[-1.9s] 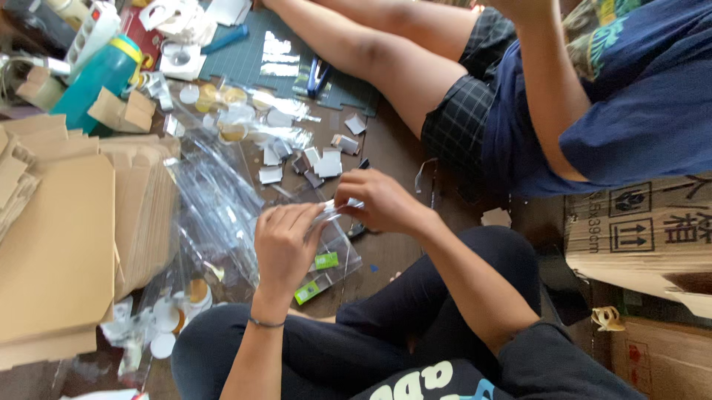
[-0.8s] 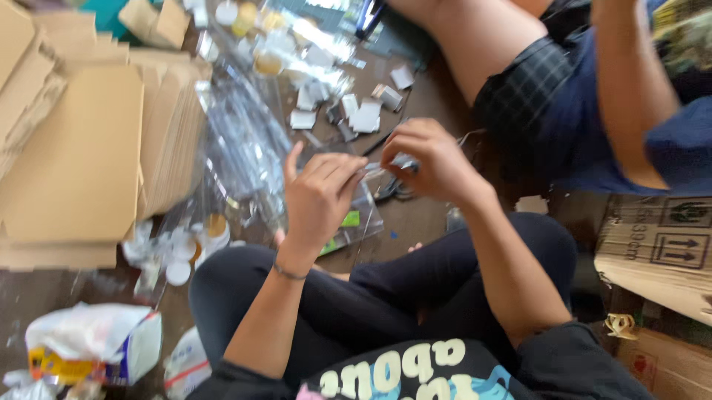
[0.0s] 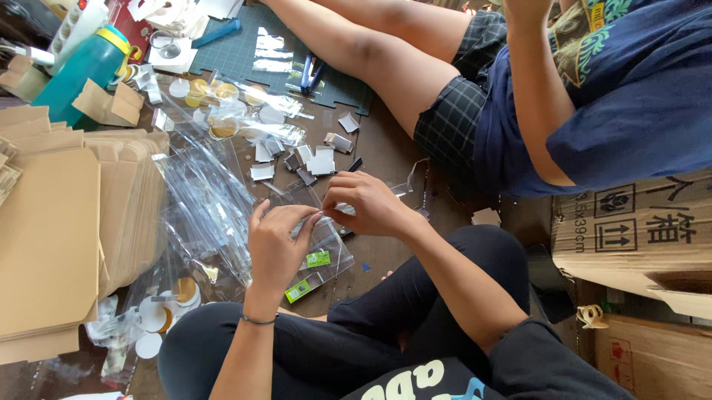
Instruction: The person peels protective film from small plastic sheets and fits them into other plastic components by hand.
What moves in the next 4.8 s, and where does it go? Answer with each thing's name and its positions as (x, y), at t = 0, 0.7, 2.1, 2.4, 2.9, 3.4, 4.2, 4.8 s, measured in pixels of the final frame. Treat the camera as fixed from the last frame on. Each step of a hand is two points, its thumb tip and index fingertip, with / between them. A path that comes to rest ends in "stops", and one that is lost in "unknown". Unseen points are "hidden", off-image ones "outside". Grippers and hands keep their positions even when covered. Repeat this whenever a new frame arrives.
long narrow clear plastic strip: (332, 212) (325, 209) (350, 212) (331, 214) (322, 200) (280, 223) (290, 204) (287, 200)
left hand: (320, 215)/(318, 214) (314, 221)/(307, 211) (315, 216)/(310, 215) (305, 212)/(305, 220) (312, 206)/(288, 173) (237, 204)/(262, 167) (296, 207)/(278, 176) (295, 200)/(287, 194)
right hand: (325, 213)/(331, 214) (333, 207)/(334, 205) (317, 210)/(318, 211) (312, 216)/(312, 211) (320, 179)/(320, 179) (290, 215)/(293, 195) (320, 192)/(314, 195) (303, 202)/(304, 193)

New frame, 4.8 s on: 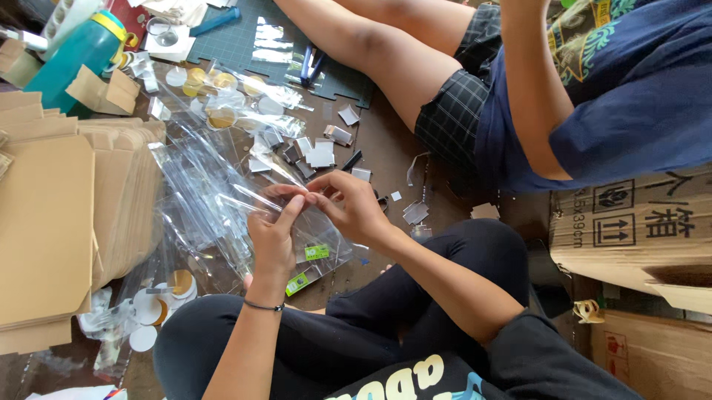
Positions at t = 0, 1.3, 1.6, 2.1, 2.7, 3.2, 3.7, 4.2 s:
long narrow clear plastic strip: (291, 194) (289, 201) (279, 202) (277, 197) (268, 196) (271, 202) stops
left hand: (299, 195)/(291, 189) (285, 191)/(275, 183) (275, 187)/(264, 184) (269, 186)/(255, 179) (265, 191)/(256, 181) (248, 198)/(251, 171) (248, 193)/(244, 183) (234, 191)/(234, 181)
right hand: (308, 197)/(309, 188) (307, 200)/(305, 202) (302, 205)/(305, 197) (297, 206)/(301, 203) (291, 208)/(295, 203) (290, 215)/(294, 201) (291, 211)/(296, 209) (297, 206)/(298, 201)

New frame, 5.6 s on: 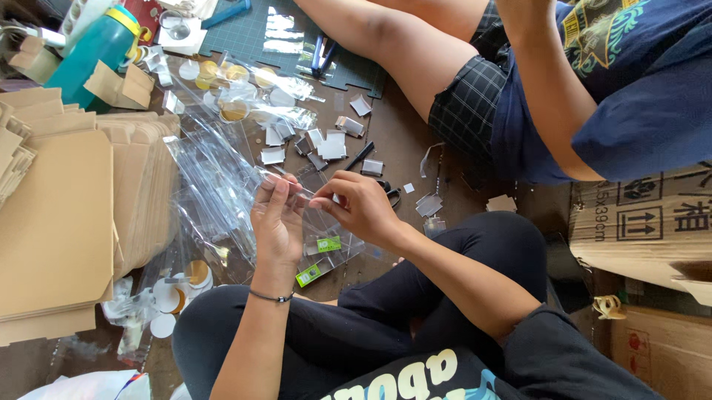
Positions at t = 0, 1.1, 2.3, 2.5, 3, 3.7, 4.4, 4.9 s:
left hand: (282, 181)/(279, 182) (283, 181)/(279, 186) (288, 184)/(280, 183) (287, 183)/(280, 180) (310, 195)/(292, 184) (293, 201)/(286, 182) (291, 201)/(285, 190) (274, 193)/(276, 193)
right hand: (314, 198)/(317, 198) (315, 202)/(317, 202) (314, 199)/(317, 196) (314, 199)/(316, 195) (319, 194)/(313, 188) (306, 204)/(307, 203) (310, 207)/(311, 209) (308, 213)/(311, 219)

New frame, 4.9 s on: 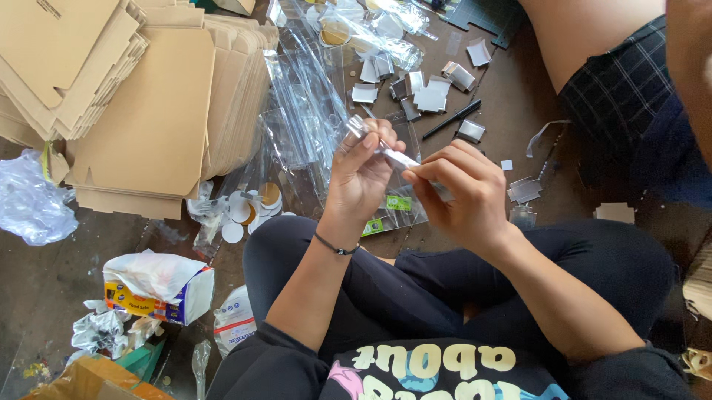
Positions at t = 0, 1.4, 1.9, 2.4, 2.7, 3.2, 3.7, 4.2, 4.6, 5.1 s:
long narrow clear plastic strip: (398, 159) (403, 165) (399, 161) (386, 152) (370, 148) (351, 143) (344, 144) (380, 124) (449, 75) (408, 99)
left hand: (374, 137)/(375, 137) (380, 155)/(366, 145) (363, 148)/(351, 140) (340, 139)/(326, 130) (325, 133)/(313, 123) (298, 128)/(284, 123) (299, 126)/(284, 118) (376, 127)/(365, 90) (398, 130)/(373, 102) (320, 106)/(314, 94)
right hand: (411, 169)/(411, 177) (422, 163)/(422, 162) (425, 161)/(430, 158) (428, 160)/(438, 155) (426, 156)/(431, 147) (442, 149)/(444, 140) (437, 147)/(443, 152) (439, 137)/(443, 141) (476, 106)/(474, 120) (407, 150)/(402, 150)

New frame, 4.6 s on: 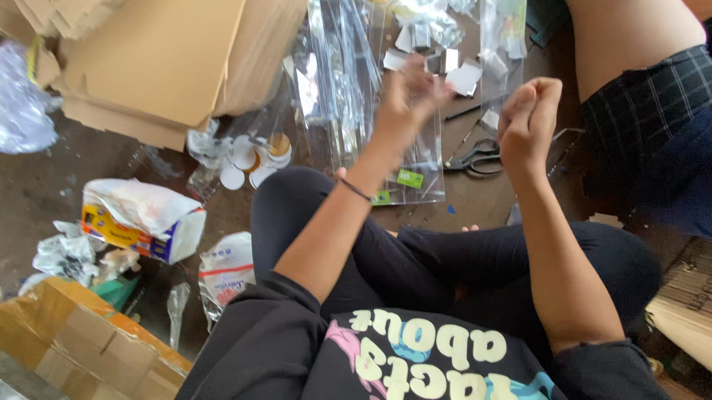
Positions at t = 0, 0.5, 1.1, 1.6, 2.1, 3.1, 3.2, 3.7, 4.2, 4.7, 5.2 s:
long narrow clear plastic strip: (503, 50) (449, 70) (432, 109) hidden hidden hidden hidden hidden hidden hidden hidden
wide clear plastic sheet: (409, 156) (409, 156) (406, 155) (474, 134) (554, 50) (415, 51) (423, 51) (448, 86) (472, 96) (504, 81) (440, 119)
clear protective film: hidden hidden hidden hidden hidden hidden hidden hidden (400, 88) (386, 82) (358, 66)
left hand: (454, 90)/(425, 60) (377, 49)/(371, 35) (377, 53)/(376, 42) (393, 64)/(374, 50) (447, 96)/(451, 96) (355, 50)/(370, 49) (380, 62)/(391, 73) (461, 117)/(447, 115) (422, 64)/(405, 88) (387, 84)/(390, 67) (370, 83)/(383, 66)
right hand: (530, 84)/(522, 99) (441, 120)/(435, 119) (436, 150)/(441, 155) (523, 122)/(514, 104) (599, 74)/(599, 53) (484, 97)/(480, 84) (483, 93)/(482, 81) (454, 99)/(483, 74) (500, 86)/(522, 72) (505, 85)/(528, 71) (479, 92)/(490, 77)

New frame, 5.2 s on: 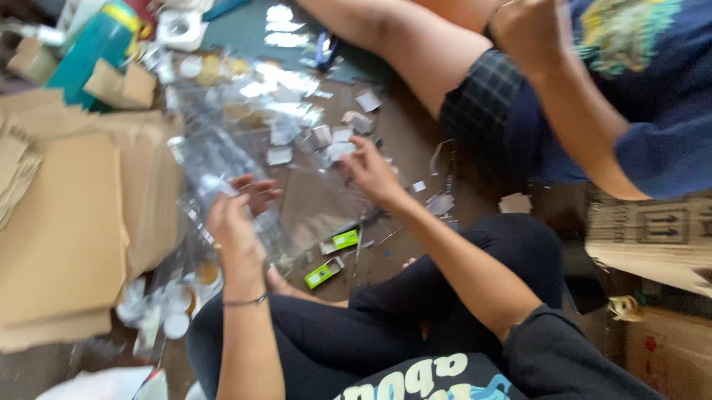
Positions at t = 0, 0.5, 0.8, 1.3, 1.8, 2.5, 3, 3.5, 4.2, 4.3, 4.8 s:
wide clear plastic sheet: (328, 189) (334, 191) (337, 189) (363, 180) (345, 191) (351, 199) (362, 198) (354, 249) outside outside (481, 356)
clear protective film: (228, 189) (250, 173) (253, 176) (198, 184) (229, 186) hidden hidden hidden hidden hidden hidden
left hand: (246, 197)/(251, 179) (286, 191)/(297, 174) (298, 185)/(300, 168) (207, 179)/(206, 176) (224, 185)/(221, 181) (299, 186)/(306, 174) (312, 197)/(303, 199) (339, 258)/(335, 263) outside outside (274, 376)/(249, 383)
right hand: (345, 156)/(351, 139) (360, 139)/(336, 151) (358, 142)/(359, 147) (394, 125)/(389, 131) (369, 152)/(372, 140) (352, 143)/(340, 146) (353, 148)/(352, 144) (355, 250)/(370, 254) outside outside (512, 346)/(573, 347)

